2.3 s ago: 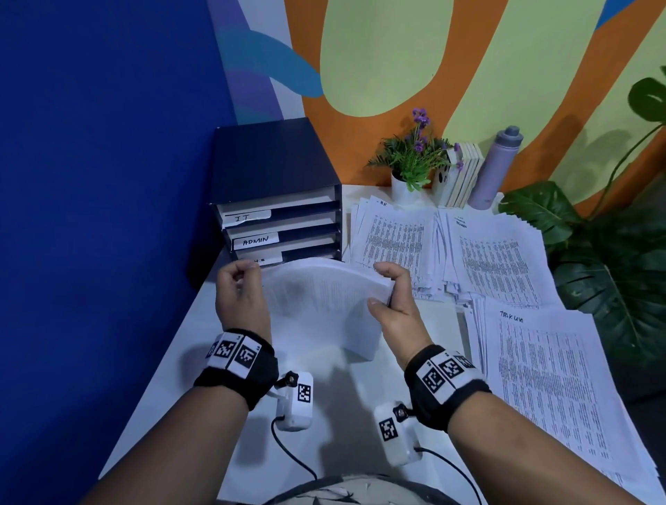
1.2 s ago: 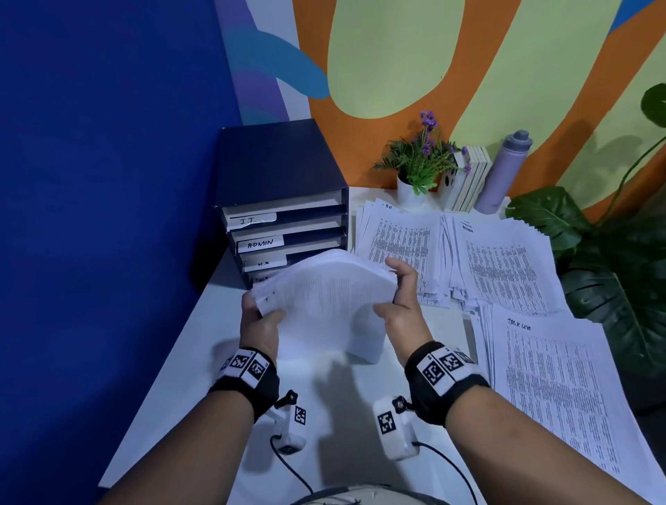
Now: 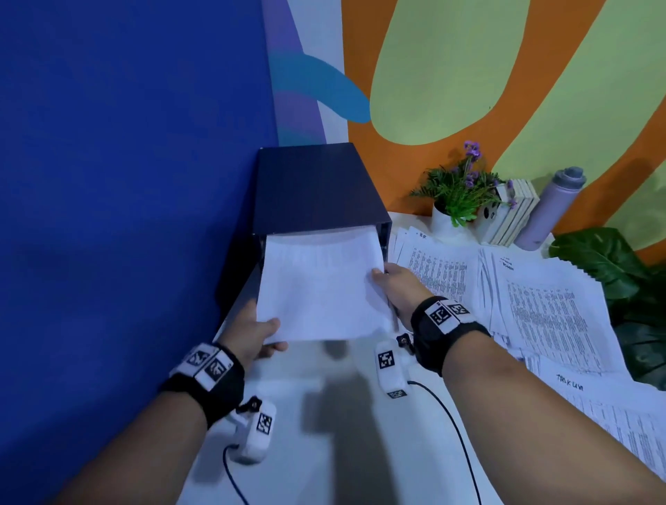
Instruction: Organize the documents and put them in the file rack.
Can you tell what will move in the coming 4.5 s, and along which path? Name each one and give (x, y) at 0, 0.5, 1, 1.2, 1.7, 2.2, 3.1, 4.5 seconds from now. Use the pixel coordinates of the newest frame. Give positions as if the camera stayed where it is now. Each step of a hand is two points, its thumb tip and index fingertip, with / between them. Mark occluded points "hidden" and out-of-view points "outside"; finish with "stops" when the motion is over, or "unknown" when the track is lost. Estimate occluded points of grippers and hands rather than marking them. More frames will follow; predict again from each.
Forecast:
paper stack marked IT: (323, 283) (324, 243) (322, 238) stops
paper stack marked Task List: (614, 422) (614, 422) (614, 422) (614, 422) (622, 478) (626, 494) (472, 385) (444, 382)
left hand: (275, 318)/(276, 304) (283, 255)/(283, 253) (303, 258)/(288, 243) (342, 308)/(344, 297) (465, 447)/(459, 426) (519, 459)/(499, 453) (370, 353)/(352, 321) (363, 342)/(357, 313)
right hand: (371, 270)/(368, 277) (368, 258)/(371, 245) (426, 312)/(413, 301) (496, 361)/(482, 345) outside (614, 490)/(642, 487) (469, 362)/(490, 332) (458, 368)/(462, 327)

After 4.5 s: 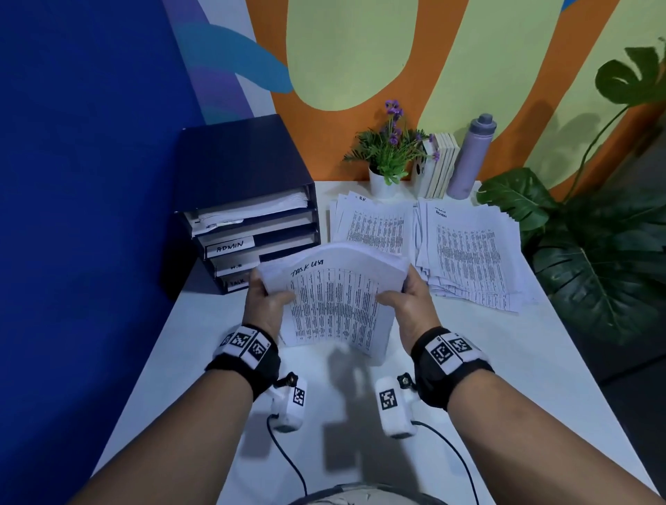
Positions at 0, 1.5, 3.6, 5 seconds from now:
paper stack marked Task List: (333, 300) (256, 316) hidden hidden
paper stack marked HR: (375, 229) (375, 229) (375, 229) (363, 286)
paper stack marked Admin: (470, 255) (470, 255) (470, 255) (464, 280)
left hand: (295, 295)/(284, 269) (238, 359)/(237, 346) (298, 280)/(297, 277) (333, 326)/(305, 323)
right hand: (375, 300)/(378, 265) (309, 296)/(305, 292) (378, 270)/(367, 261) (507, 316)/(506, 311)

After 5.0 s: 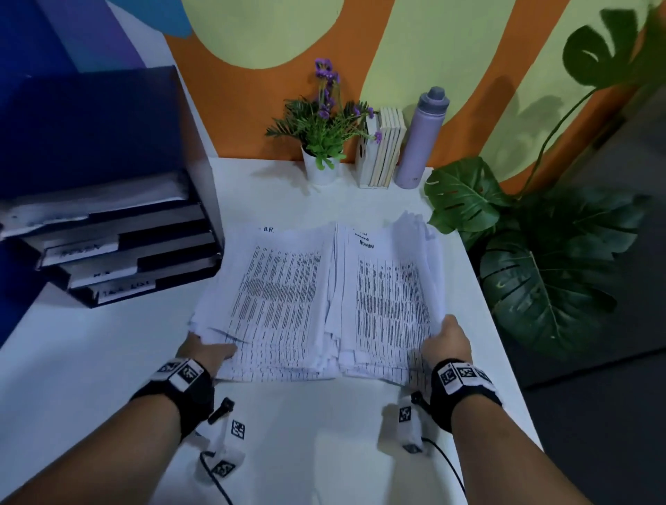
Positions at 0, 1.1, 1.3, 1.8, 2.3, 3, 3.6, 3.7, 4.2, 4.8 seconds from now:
paper stack marked HR: (273, 300) (183, 396) (179, 412) (74, 339) (6, 398) (41, 383) (42, 374) (32, 375) (9, 414) (92, 383)
paper stack marked Admin: (387, 302) (366, 339) stops
left hand: (234, 349)/(205, 343) (134, 397)/(138, 381) (126, 420)/(130, 426) (60, 356)/(58, 336) outside outside (1, 344)/outside outside outside (61, 362)/(34, 332)
right hand: (440, 339)/(440, 333) (239, 392)/(254, 404) (252, 399)/(265, 384) (191, 359)/(178, 337) (164, 324)/(107, 250) (163, 321)/(176, 273) (176, 345)/(159, 252) (183, 338)/(152, 248) (141, 377)/(122, 316) (173, 347)/(160, 314)

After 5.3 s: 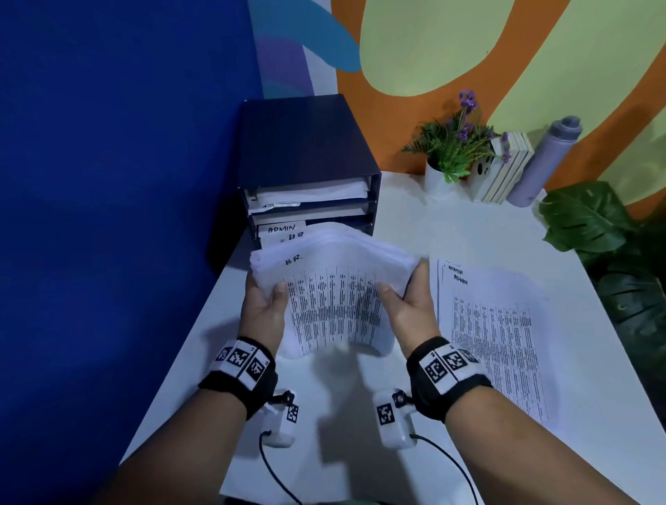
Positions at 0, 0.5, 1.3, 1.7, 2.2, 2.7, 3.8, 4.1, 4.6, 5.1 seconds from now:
paper stack marked HR: (333, 294) (317, 314) (309, 292) (311, 260) (314, 238) (330, 235) stops
paper stack marked Admin: (494, 338) (494, 338) (494, 338) (494, 338) (494, 338) (494, 338) (451, 341) (406, 269) (391, 299) (384, 301)
left hand: (285, 281)/(278, 260) (276, 311)/(272, 305) (271, 332)/(269, 324) (271, 281)/(273, 276) (285, 254)/(282, 254) (311, 272)/(304, 261) (417, 342)/(396, 325) (360, 281)/(356, 274) (369, 302)/(339, 292) (346, 310)/(331, 264)
right hand: (380, 283)/(395, 263) (359, 291)/(363, 282) (351, 274)/(352, 266) (348, 275)/(349, 280) (349, 252)/(344, 242) (408, 284)/(399, 273) (512, 351)/(510, 333) (470, 303)/(469, 270) (442, 267)/(452, 208) (463, 293)/(443, 237)

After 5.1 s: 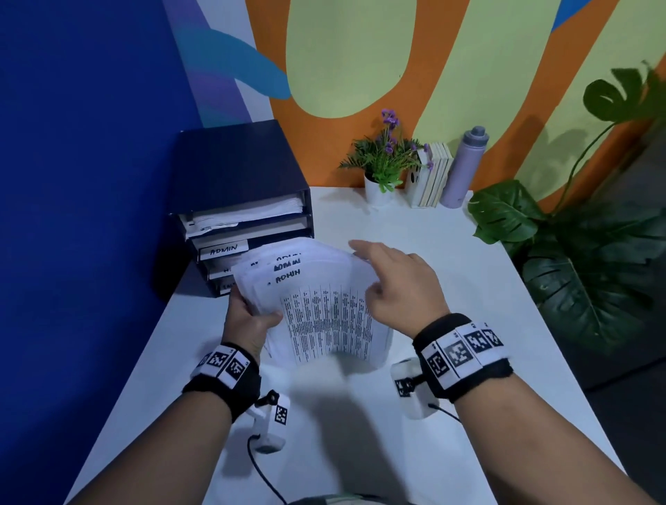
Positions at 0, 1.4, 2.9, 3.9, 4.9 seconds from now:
paper stack marked Admin: (317, 305) (313, 317) (313, 323) (295, 321) (305, 313)
left hand: (283, 318)/(264, 276) (265, 267)/(228, 255) (253, 316)/(251, 286) (274, 305)/(264, 294) (254, 330)/(255, 301)
right hand: (377, 287)/(354, 239) (359, 330)/(360, 305) (368, 327)/(365, 284) (278, 298)/(260, 257) (359, 311)/(358, 275)

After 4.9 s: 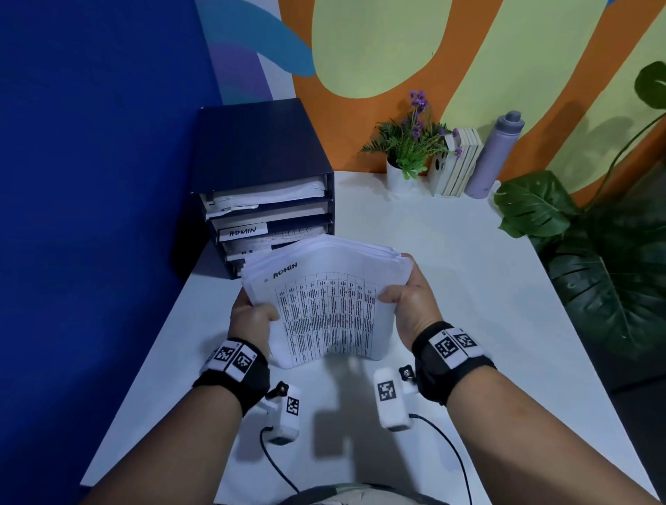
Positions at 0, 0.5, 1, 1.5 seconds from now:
paper stack marked Admin: (328, 302) (307, 312) (278, 282) (265, 276)
left hand: (273, 315)/(275, 286) (267, 291)/(260, 282) (232, 309)/(237, 302) (208, 296)/(212, 286)
right hand: (383, 302)/(383, 265) (347, 276)/(349, 255) (320, 253)/(320, 243) (311, 262)/(314, 262)

